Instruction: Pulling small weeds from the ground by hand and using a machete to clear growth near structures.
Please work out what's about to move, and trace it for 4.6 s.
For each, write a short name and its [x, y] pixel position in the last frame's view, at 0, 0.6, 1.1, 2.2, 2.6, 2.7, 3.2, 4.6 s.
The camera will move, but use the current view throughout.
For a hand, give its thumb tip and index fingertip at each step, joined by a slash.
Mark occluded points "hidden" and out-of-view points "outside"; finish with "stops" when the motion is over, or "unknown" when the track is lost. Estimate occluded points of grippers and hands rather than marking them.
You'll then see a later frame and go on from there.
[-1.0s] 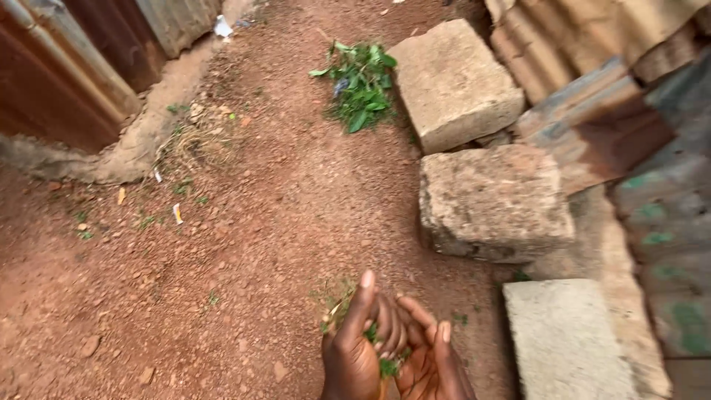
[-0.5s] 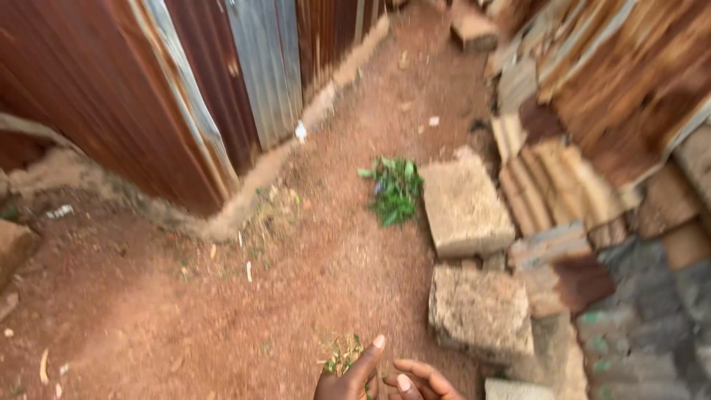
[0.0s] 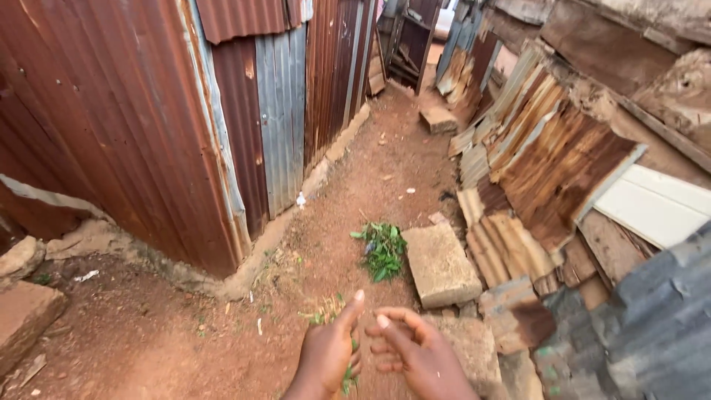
handful of pulled green weeds and grass: [336, 331] [308, 340] [336, 285] [373, 171] [388, 174] [387, 176] [390, 180] [379, 235]
left hand: [353, 304]/[344, 345] [329, 321]/[322, 349] [353, 271]/[354, 266] [389, 138]/[373, 145] [401, 143]/[400, 144] [401, 147]/[400, 148] [399, 147]/[393, 153] [389, 220]/[380, 221]
right hand: [382, 332]/[375, 320] [372, 311]/[363, 302] [421, 225]/[410, 226] [441, 112]/[435, 113] [443, 103]/[439, 105] [442, 99]/[437, 102] [422, 126]/[420, 130] [411, 201]/[409, 204]

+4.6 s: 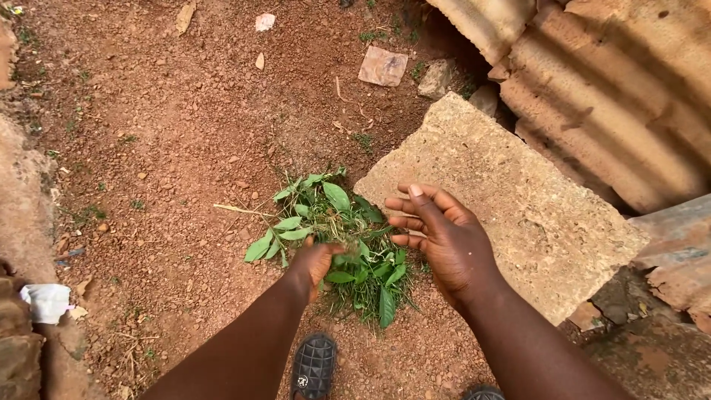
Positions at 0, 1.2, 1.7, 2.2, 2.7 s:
handful of pulled green weeds and grass: [317, 228] [298, 220] stops
left hand: [349, 253]/[311, 241] [356, 135]/[358, 99] unknown
right hand: [417, 189]/[402, 189] [577, 105]/[383, 41] unknown

